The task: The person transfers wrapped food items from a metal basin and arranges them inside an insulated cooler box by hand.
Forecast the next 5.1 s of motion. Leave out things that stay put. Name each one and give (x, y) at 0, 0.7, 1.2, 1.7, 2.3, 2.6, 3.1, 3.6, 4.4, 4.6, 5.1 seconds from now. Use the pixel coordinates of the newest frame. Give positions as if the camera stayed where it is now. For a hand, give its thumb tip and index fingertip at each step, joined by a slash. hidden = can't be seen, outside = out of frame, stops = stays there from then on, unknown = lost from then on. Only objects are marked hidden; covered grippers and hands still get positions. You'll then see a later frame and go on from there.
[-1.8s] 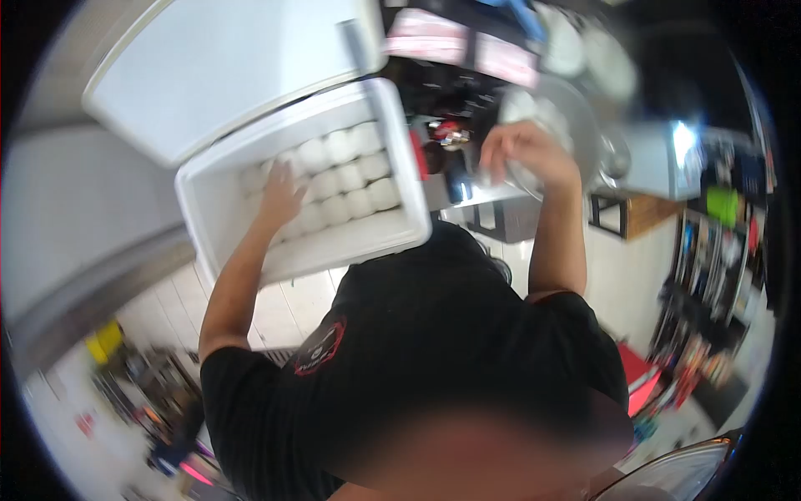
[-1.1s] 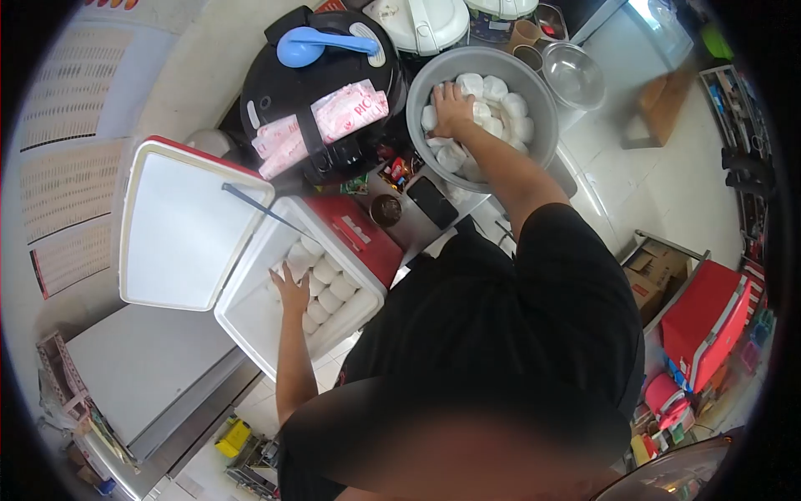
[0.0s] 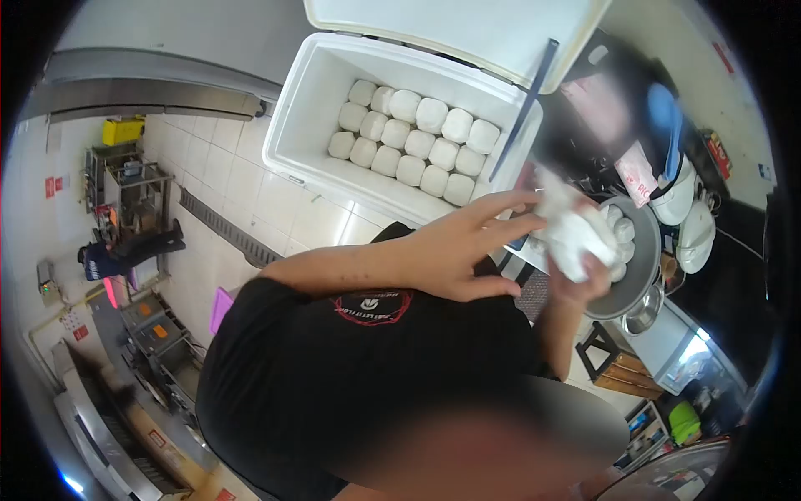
white wrapped rice ball: (558, 213) (336, 90) (358, 88) (359, 89) (350, 81) (351, 88) stops
white wrapped rice ball: (582, 244) (366, 97) (380, 96) (365, 89) (373, 91) (368, 93) (379, 91) hidden hidden hidden hidden
left hand: (513, 289)/(545, 223) (330, 77)/(339, 79) (359, 86)/(343, 82) (376, 100)/(364, 89) (359, 95)/(352, 77) (354, 99)/(352, 86) (374, 107)/(384, 86) (375, 105)/(387, 90) (371, 111)/(358, 83) (367, 127)/(359, 105) (326, 153)/(324, 142)
right hand: (586, 255)/(579, 200) (362, 89)/(366, 81) (366, 97)/(383, 85) (366, 81)/(363, 82) (370, 104)/(373, 91) (368, 109)/(363, 91) (394, 109)/(396, 94) (395, 144)/(411, 122) (620, 234)/(635, 250) (620, 224)/(635, 244) (621, 226)/(633, 239)

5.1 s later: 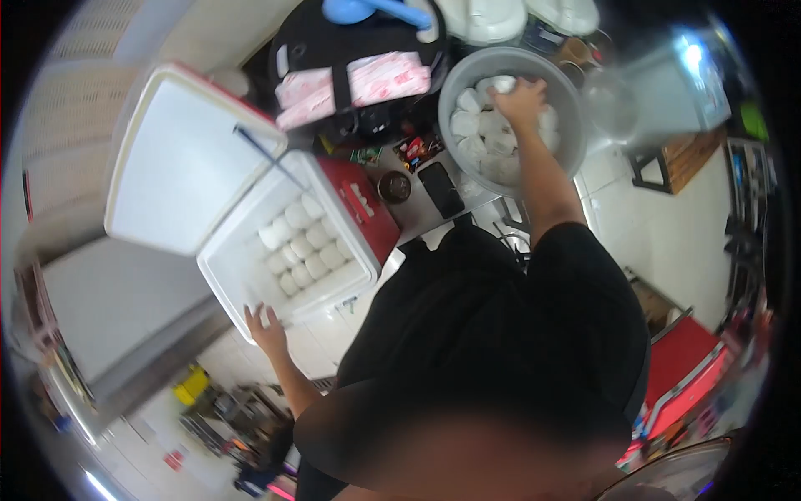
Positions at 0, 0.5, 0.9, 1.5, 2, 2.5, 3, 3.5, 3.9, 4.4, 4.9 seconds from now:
white wrapped rice ball: (504, 85) (384, 171) (251, 313) (277, 269) (312, 243) (334, 225) hidden hidden hidden hidden (315, 235)
white wrapped rice ball: (531, 90) (442, 155) (282, 294) (318, 236) (339, 209) (330, 224) stops
white wrapped rice ball: hidden hidden hidden hidden hidden hidden hidden hidden (535, 132) (541, 141) (298, 282)
white wrapped rice ball: hidden hidden hidden hidden hidden hidden hidden hidden (548, 147) (552, 131) (374, 265)
left hand: (268, 309)/(262, 304) (306, 288)/(292, 272) (291, 317)/(242, 295) (280, 258)/(277, 245) (320, 233)/(312, 230) (332, 226)/(325, 222) (333, 201)/(350, 191) (313, 243)/(297, 240) (297, 266)/(288, 266) (297, 262)/(292, 261) (307, 298)/(301, 260)
right hand: (493, 90)/(519, 80) (441, 110)/(375, 129) (275, 253)/(260, 272) (325, 250)/(320, 234) (339, 219)/(340, 207) (479, 167)/(481, 166) (504, 126)/(504, 105) (557, 151)/(537, 127) (561, 154)/(544, 145) (559, 147)/(541, 135) (316, 291)/(321, 268)

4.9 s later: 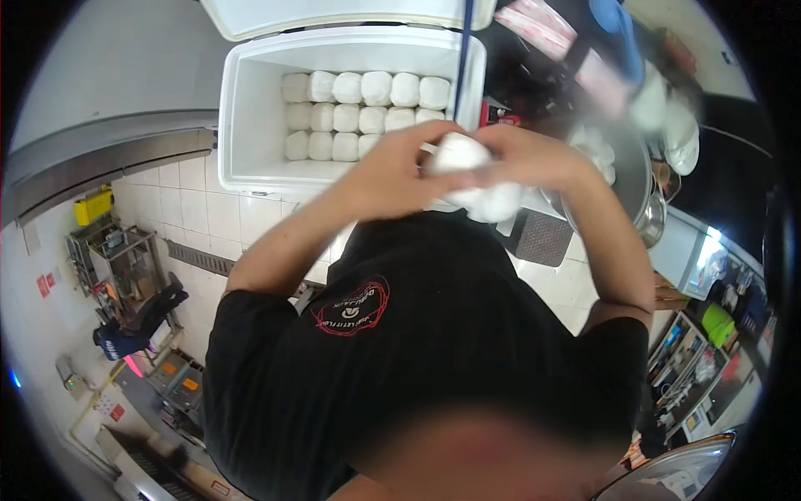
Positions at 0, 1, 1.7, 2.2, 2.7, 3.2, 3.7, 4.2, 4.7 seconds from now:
white wrapped rice ball: (458, 160) (345, 117) (347, 112) (345, 112) stops
white wrapped rice ball: (496, 198) (363, 117) hidden hidden (372, 115) stops
white wrapped rice ball: hidden hidden hidden (568, 202) (566, 201) (569, 199) (465, 135) (290, 109) (290, 115)
white wrapped rice ball: hidden hidden hidden (577, 208) (576, 210) (581, 210) (503, 167) (317, 116) (318, 115)
left hand: (472, 186)/(469, 140) (347, 111)/(333, 100) (374, 104)/(336, 100) (359, 90)/(354, 103) (337, 96)/(311, 99) (310, 109)/(303, 111) (394, 147)/(396, 100) (296, 110)/(282, 101) (303, 119)/(298, 105)
right hand: (467, 184)/(456, 161) (375, 128)/(366, 117) (608, 172)/(599, 156) (574, 220)/(577, 201) (568, 215)/(572, 194) (569, 209)/(568, 183) (478, 156)/(462, 116) (301, 127)/(306, 109) (314, 121)/(314, 112)

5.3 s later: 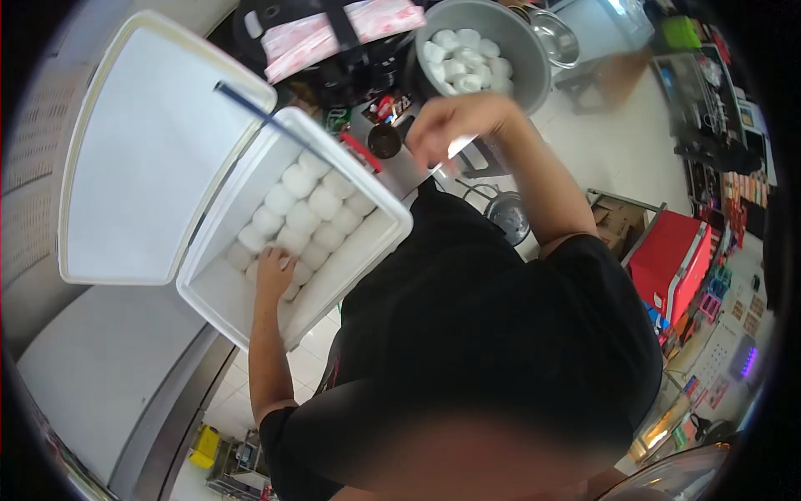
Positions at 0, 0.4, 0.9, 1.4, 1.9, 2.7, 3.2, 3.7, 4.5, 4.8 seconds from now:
white wrapped rice ball: hidden (470, 79) (470, 65) (457, 50) (468, 41) (304, 239) (332, 232) (335, 229) hidden hidden
white wrapped rice ball: hidden hidden (488, 73) (477, 57) (489, 50) (331, 225) (349, 212) (350, 209) hidden hidden
left hand: (294, 259)/(284, 256) (296, 231)/(290, 226) (331, 223)/(323, 218) (333, 220)/(323, 215) (316, 221)/(308, 215) (298, 239)/(299, 230) (335, 237)/(328, 230) (340, 229)/(333, 234) (327, 225)/(319, 228) (296, 245)/(293, 247)
right hand: (427, 156)/(426, 169) (470, 94)/(462, 71) (473, 77)/(468, 57) (450, 42)/(460, 50) (462, 43)/(464, 40) (326, 242)/(325, 217) (352, 216)/(350, 209) (341, 227)/(336, 216) (472, 105)/(464, 95) (476, 111)/(471, 99)

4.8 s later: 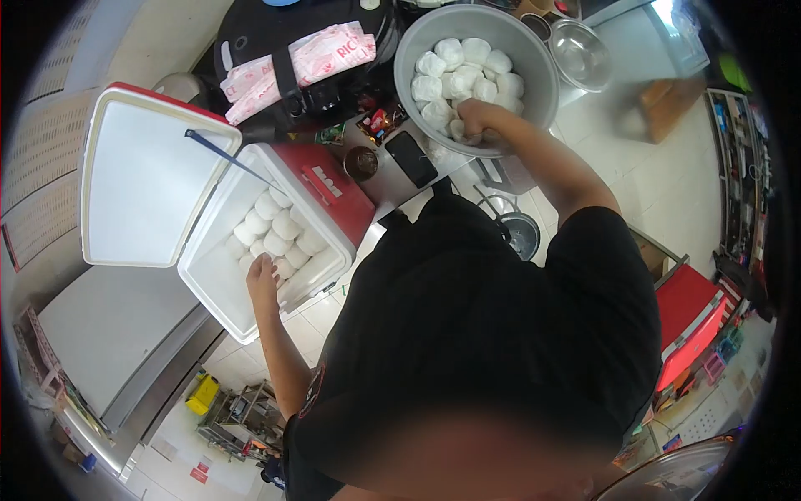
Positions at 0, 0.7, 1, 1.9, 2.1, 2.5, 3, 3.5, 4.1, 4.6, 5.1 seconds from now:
white wrapped rice ball: (461, 129) (441, 106) (454, 100) (281, 269) (293, 260) (287, 260) hidden hidden (288, 263) stops
white wrapped rice ball: (478, 130) (466, 120) (482, 85) (300, 253) stops
white wrapped rice ball: hidden hidden hidden hidden hidden hidden (414, 74) (427, 63) (429, 65) (378, 104) (232, 299)
white wrapped rice ball: hidden hidden hidden hidden hidden hidden hidden (424, 87) (425, 85) (423, 137) (257, 280)
left hand: (267, 256)/(268, 255) (265, 263)/(265, 258) (238, 273)/(244, 264) (278, 281)/(277, 265) (286, 268)/(284, 254) (287, 264)/(279, 252) (295, 261)/(291, 247) (257, 267)/(265, 268) (253, 267)/(258, 264) (248, 273)/(243, 256) (238, 297)/(233, 286)
right hand: (467, 136)/(467, 121) (427, 115)/(436, 99) (465, 86)/(459, 72) (296, 264)/(290, 247) (300, 257)/(294, 247) (292, 252)/(294, 247) (425, 84)/(431, 90) (420, 58)/(434, 67) (427, 60)/(437, 67) (383, 107)/(389, 89) (237, 296)/(244, 286)

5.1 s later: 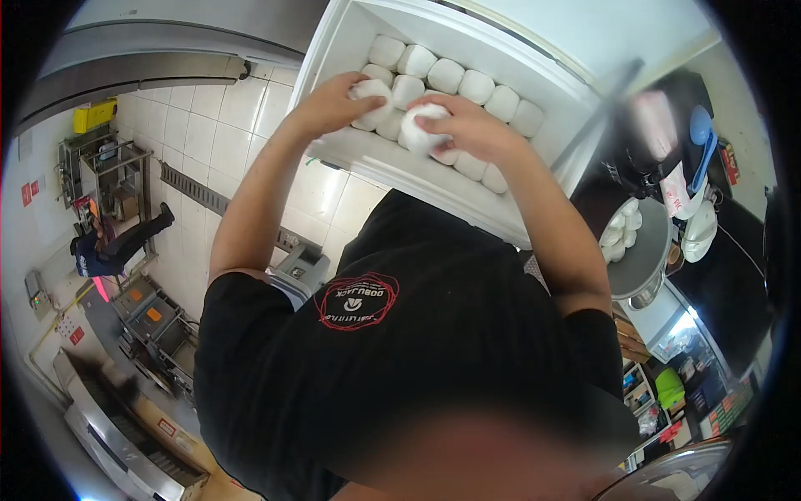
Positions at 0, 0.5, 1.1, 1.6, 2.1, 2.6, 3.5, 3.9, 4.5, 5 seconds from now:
white wrapped rice ball: (370, 98) (364, 114) (360, 111) (356, 105) hidden hidden (361, 116) stops
white wrapped rice ball: (425, 128) (389, 123) stops
pair of white wrapped rice balls: hidden hidden hidden hidden (640, 226) (642, 222) (645, 243) (566, 198) (502, 106) (515, 115)
left hand: (386, 108)/(377, 87) (360, 118)/(359, 110) (362, 115)/(361, 110) (362, 98)/(359, 96) (428, 115)/(407, 107) (536, 209)/(525, 192) (521, 198)/(511, 184) (343, 82)/(307, 48) (341, 93)/(298, 50) (347, 96)/(305, 51)
right hand: (417, 121)/(412, 114) (387, 125)/(391, 121) (408, 134)/(406, 114) (620, 238)/(626, 226) (612, 260)/(618, 255) (632, 202)/(645, 217) (653, 241)/(644, 223) (578, 192)/(556, 158) (479, 108)/(502, 88) (510, 125)/(529, 98)

